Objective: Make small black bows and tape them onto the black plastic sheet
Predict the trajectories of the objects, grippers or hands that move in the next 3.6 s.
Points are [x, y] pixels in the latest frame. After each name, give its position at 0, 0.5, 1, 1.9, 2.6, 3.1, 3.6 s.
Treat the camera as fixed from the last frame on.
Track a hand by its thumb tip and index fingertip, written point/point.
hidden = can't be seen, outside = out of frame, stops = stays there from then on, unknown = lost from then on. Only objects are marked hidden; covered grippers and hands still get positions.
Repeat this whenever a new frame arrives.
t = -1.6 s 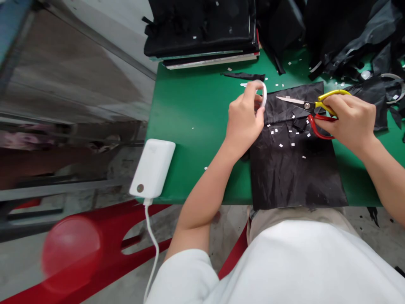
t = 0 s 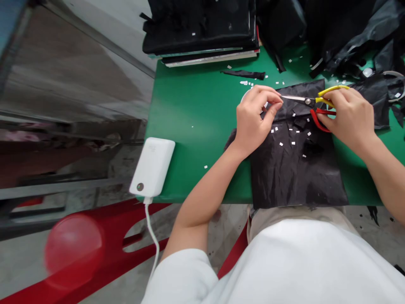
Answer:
small black bow: [300, 123] [300, 123] [300, 123] [306, 133] [304, 135] [302, 133] [301, 127]
left hand: [280, 103]/[281, 108] [288, 114]/[291, 116] [299, 126]/[298, 120] [302, 133]/[305, 134] [299, 130]/[303, 132] [297, 132]/[304, 133] [298, 134]/[295, 133]
right hand: [319, 111]/[319, 101] [324, 122]/[314, 122] [315, 140]/[315, 142] [304, 134]/[304, 130] [305, 133]/[304, 129] [303, 133]/[303, 126] [306, 133]/[302, 126]

